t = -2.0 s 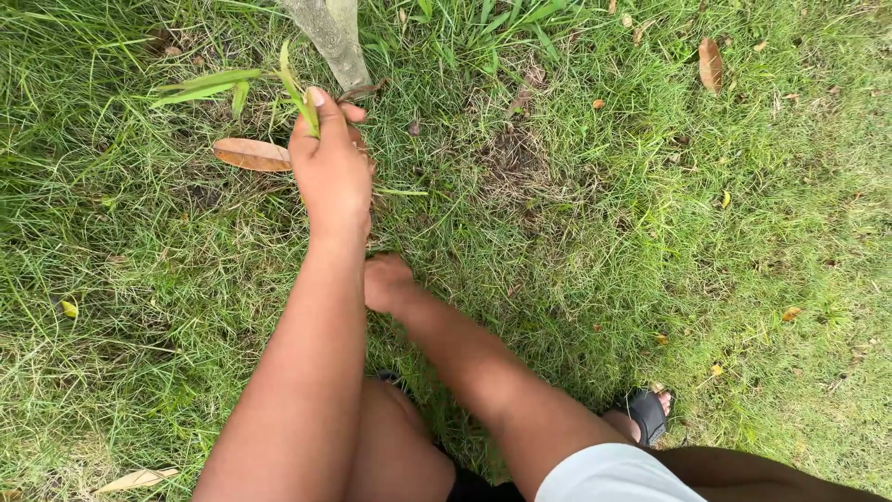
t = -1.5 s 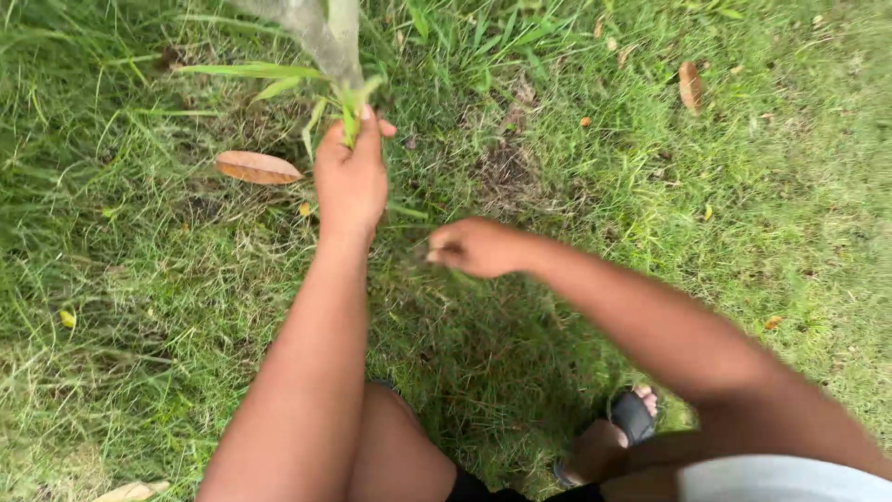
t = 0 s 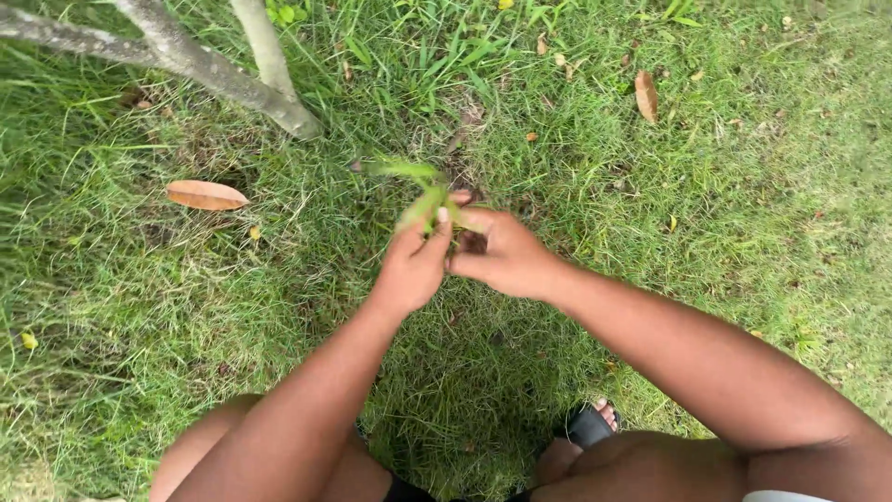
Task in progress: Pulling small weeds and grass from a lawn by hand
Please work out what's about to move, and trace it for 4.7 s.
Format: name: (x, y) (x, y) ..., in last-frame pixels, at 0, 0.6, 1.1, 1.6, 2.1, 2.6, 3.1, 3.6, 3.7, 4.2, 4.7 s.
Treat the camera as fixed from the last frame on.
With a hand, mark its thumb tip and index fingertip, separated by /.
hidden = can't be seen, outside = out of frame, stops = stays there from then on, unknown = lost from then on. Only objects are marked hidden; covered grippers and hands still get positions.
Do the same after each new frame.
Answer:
bunch of leafy green weeds: (429, 204) (415, 210) (411, 228) (233, 288) (170, 345) (208, 339) (234, 303) (248, 293) (248, 299) (228, 328) (242, 331)
left hand: (446, 212)/(467, 194) (367, 191)/(431, 181) (419, 261)/(407, 253) (247, 305)/(259, 334) (206, 348)/(231, 338) (243, 342)/(269, 332) (267, 308)/(293, 298) (279, 304)/(302, 295) (282, 304)/(305, 295) (260, 330)/(285, 320) (275, 333)/(300, 320)
right hand: (446, 258)/(438, 239) (396, 247)/(409, 229) (404, 255)/(400, 231) (407, 269)/(395, 268) (417, 269)/(402, 260) (426, 253)/(421, 259) (421, 253)/(423, 260) (419, 246)/(412, 253) (426, 254)/(409, 263) (413, 263)/(404, 265) (388, 255)/(412, 262)

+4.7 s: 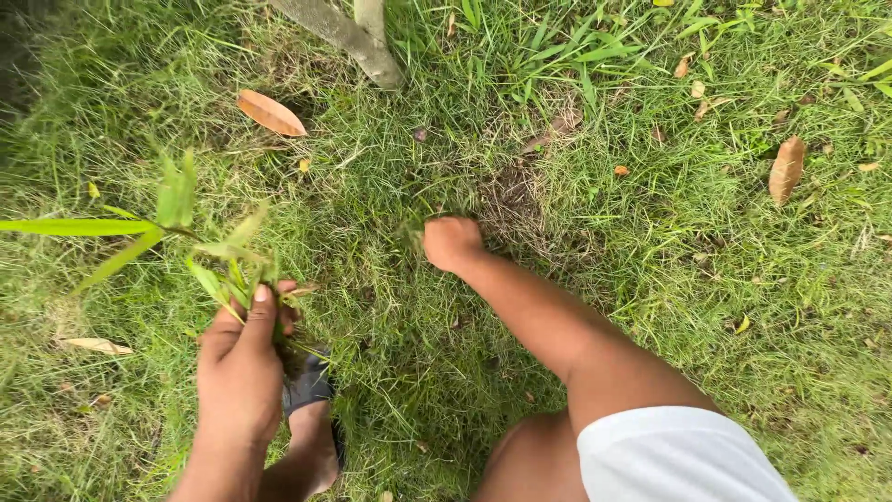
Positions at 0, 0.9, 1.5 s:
bunch of leafy green weeds: (234, 276) (320, 228) (521, 267)
left hand: (263, 289)/(294, 283) (342, 251)/(367, 256) (507, 319)/(509, 261)
right hand: (422, 232)/(444, 248) (531, 178)/(536, 195) (493, 300)/(500, 314)

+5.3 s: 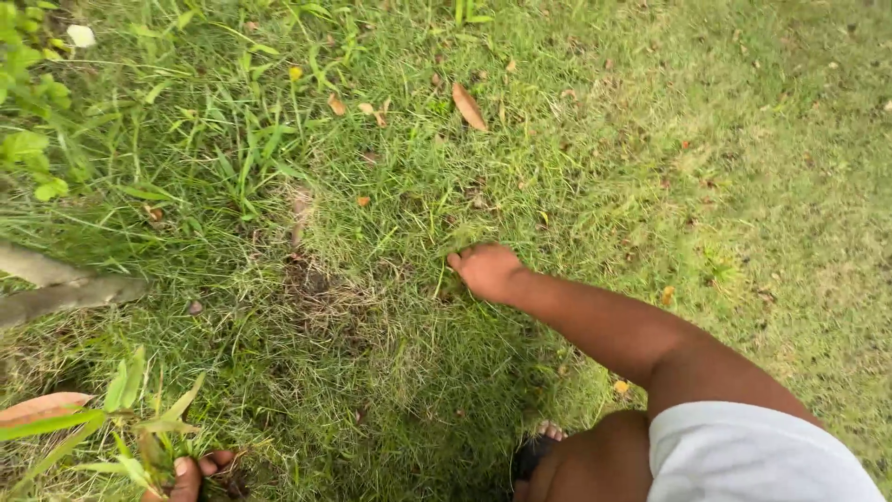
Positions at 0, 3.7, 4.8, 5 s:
bunch of leafy green weeds: (146, 446) (160, 479) (258, 393) (225, 405)
left hand: (190, 460)/(205, 473) (199, 475)/(219, 494) (287, 417)/(279, 416) (249, 419)/(271, 429)
right hand: (490, 266)/(464, 263) (394, 225)/(390, 231) (320, 496)/(268, 400) (352, 364)/(329, 366)

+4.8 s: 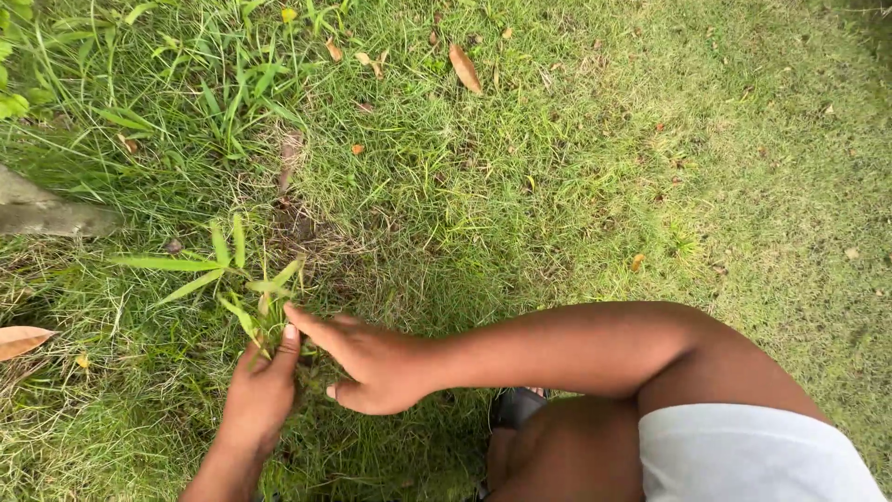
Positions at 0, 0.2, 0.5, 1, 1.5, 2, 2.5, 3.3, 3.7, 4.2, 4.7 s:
bunch of leafy green weeds: (262, 310) (230, 317) (182, 330) (123, 348) (143, 343) (107, 350) (25, 378) outside (31, 483) (55, 434) (58, 445)
left hand: (294, 330)/(280, 338) (254, 332)/(274, 345) (215, 343)/(235, 350) (164, 357)/(183, 355) (175, 350)/(198, 349) (148, 352)/(187, 348) (70, 365)/(117, 356) (50, 437)/(67, 432) (71, 452)/(101, 446) (107, 414)/(131, 407) (110, 423)/(134, 414)
right hand: (333, 392)/(285, 299) (362, 280)/(342, 278) (449, 235)/(423, 218) (478, 232)/(459, 204) (457, 233)/(470, 242) (489, 235)/(493, 232) (475, 240)/(494, 236) (369, 189)/(337, 190) (367, 189)/(352, 187) (378, 192)/(357, 179) (363, 177)/(363, 177)

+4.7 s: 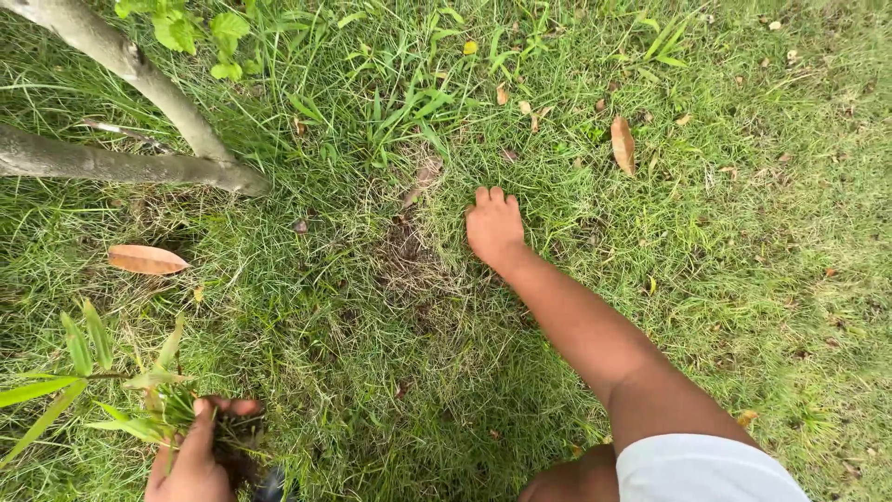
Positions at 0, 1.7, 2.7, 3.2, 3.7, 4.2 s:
bunch of leafy green weeds: (164, 404) (369, 378) hidden hidden (264, 386) (237, 302)
left hand: (206, 400)/(226, 396) (364, 411)/(363, 377) unknown
right hand: (482, 224)/(482, 223) (383, 415)/(374, 392) (559, 145)/(569, 145) (557, 155)/(562, 158) (607, 144)/(601, 142) (511, 232)/(512, 234)

